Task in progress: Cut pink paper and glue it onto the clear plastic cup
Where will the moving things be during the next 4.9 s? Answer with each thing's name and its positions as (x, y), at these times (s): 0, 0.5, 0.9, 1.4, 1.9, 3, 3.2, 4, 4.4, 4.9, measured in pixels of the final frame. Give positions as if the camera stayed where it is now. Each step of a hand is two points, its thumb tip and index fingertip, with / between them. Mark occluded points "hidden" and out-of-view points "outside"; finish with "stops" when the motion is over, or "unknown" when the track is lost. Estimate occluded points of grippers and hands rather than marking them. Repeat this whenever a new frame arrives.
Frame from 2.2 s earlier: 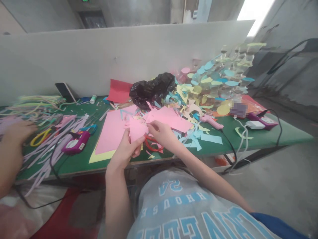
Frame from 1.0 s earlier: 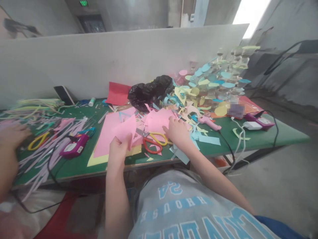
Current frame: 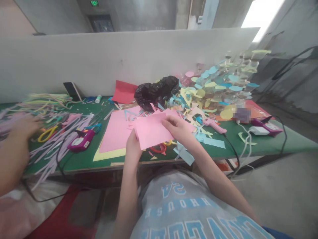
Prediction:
small pink paper square: (153, 130) (155, 134) (156, 133) (157, 133) (160, 133) (118, 118) (119, 118) (123, 115) stops
pink paper sheet: (168, 115) (168, 115) (168, 115) (168, 115) (168, 115) (168, 115) (168, 115) (171, 112) (172, 118) (144, 122)
left hand: (151, 135)/(147, 127) (152, 136)/(150, 128) (150, 127)/(153, 123) (155, 131)/(156, 127) (155, 129)/(156, 127) (119, 113)/(116, 116) (120, 112)/(110, 109) (125, 108)/(124, 107) (171, 126)/(170, 118) (140, 127)/(141, 136)
right hand: (162, 121)/(162, 126) (162, 125)/(162, 127) (164, 124)/(166, 118) (166, 125)/(167, 119) (165, 124)/(166, 122) (181, 123)/(178, 126) (177, 126)/(178, 121) (177, 117)/(176, 120) (169, 117)/(168, 124) (161, 132)/(160, 131)

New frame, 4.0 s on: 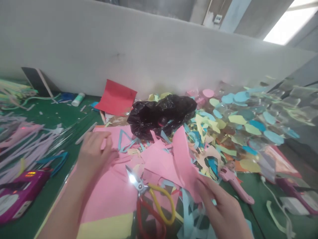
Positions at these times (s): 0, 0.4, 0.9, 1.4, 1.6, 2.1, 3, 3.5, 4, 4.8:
scissors with red and yellow handles: (148, 198) (148, 198) (148, 198) (153, 176) (160, 167) (189, 224) (188, 236) outside outside outside
pink paper sheet: (185, 163) (195, 198) (142, 183) (112, 190) (100, 187) (127, 190) (151, 190) (151, 193) (161, 197) (168, 205)
left hand: (113, 140)/(112, 138) (194, 226)/(187, 189) (133, 221)/(132, 234) outside outside outside outside outside outside outside
right hand: (198, 185)/(192, 180) (192, 207)/(185, 207) (169, 214)/(166, 203) (157, 207)/(161, 198) (159, 202)/(171, 198) outside outside outside outside outside

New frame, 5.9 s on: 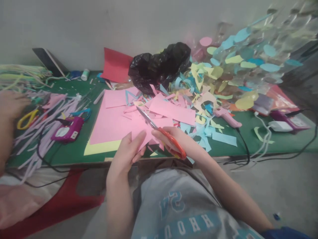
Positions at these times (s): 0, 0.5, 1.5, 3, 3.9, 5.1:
scissors with red and yellow handles: (160, 131) (156, 122) (180, 104) stops
pink paper sheet: (142, 127) (144, 127) (148, 126) (160, 128) (164, 130) (169, 119)
right hand: (153, 133)/(163, 144) (156, 122)/(164, 127) (158, 110)/(156, 112) (169, 119)/(165, 114) (173, 119)/(169, 113) (178, 106)/(173, 104)

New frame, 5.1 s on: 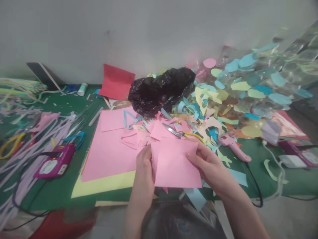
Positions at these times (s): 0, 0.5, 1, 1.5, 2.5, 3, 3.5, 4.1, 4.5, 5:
pink paper sheet: (176, 163) (165, 167) (99, 119) (115, 119) stops
long pink paper strip: (162, 131) (162, 131) (162, 131) (162, 131) (165, 133) (138, 141) (141, 143) (130, 175) (146, 195) (124, 194)
left hand: (147, 157)/(158, 145) (157, 158)/(156, 152) (88, 117)/(88, 111) (113, 117)/(104, 107) (154, 128)/(156, 121) (116, 141)/(112, 137) (118, 141)/(116, 136) (114, 181)/(108, 171) (118, 195)/(109, 180) (104, 194)/(94, 183)
right hand: (187, 151)/(180, 142) (172, 155)/(169, 147) (188, 145)/(184, 142) (191, 139)/(188, 136) (187, 141)/(188, 133) (187, 143)/(185, 136) (159, 164)/(157, 147) (169, 162)/(165, 156) (163, 215)/(167, 181) (171, 223)/(175, 226)

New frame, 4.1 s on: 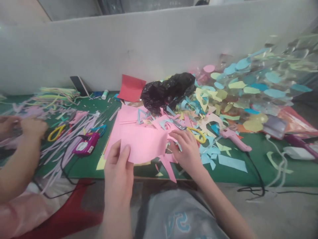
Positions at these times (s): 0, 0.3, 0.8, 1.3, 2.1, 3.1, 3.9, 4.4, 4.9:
long pink paper strip: (141, 143) (151, 146) (137, 145) (141, 147) (149, 155) (151, 157) (155, 147) (163, 142) (174, 137)
left hand: (130, 144)/(126, 139) (133, 146)/(128, 139) (125, 147)/(118, 140) (125, 146)/(118, 140) (126, 146)/(123, 139) (148, 148)/(159, 138) (150, 148)/(156, 137) (159, 147)/(165, 140) (179, 153)/(176, 149)
right hand: (170, 143)/(167, 138) (164, 179)/(167, 150) (172, 196)/(175, 201) (169, 184)/(167, 178) (172, 175)/(161, 164) (160, 189)/(155, 180) (172, 165)/(172, 167) (178, 158)/(178, 156) (184, 155)/(182, 158)

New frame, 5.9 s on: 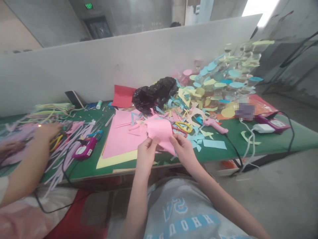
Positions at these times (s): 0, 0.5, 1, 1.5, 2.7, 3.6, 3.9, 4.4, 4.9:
long pink paper strip: (160, 131) (159, 131) (159, 131) (161, 130) (122, 137) (189, 167) (192, 178) (173, 154) (159, 150)
left hand: (159, 136)/(160, 143) (156, 135)/(157, 146) (153, 134)/(154, 138) (152, 133)/(156, 132) (113, 135)/(116, 137) (198, 168)/(202, 160) (200, 163)/(205, 168) (171, 145)/(172, 150) (159, 142)/(161, 144)
right hand: (171, 136)/(171, 144) (164, 141)/(166, 141) (169, 136)/(170, 139) (158, 155)/(159, 139) (195, 125)/(189, 134) (212, 126)/(225, 142) (215, 124)/(223, 144) (216, 122)/(223, 143) (182, 133)/(178, 136)

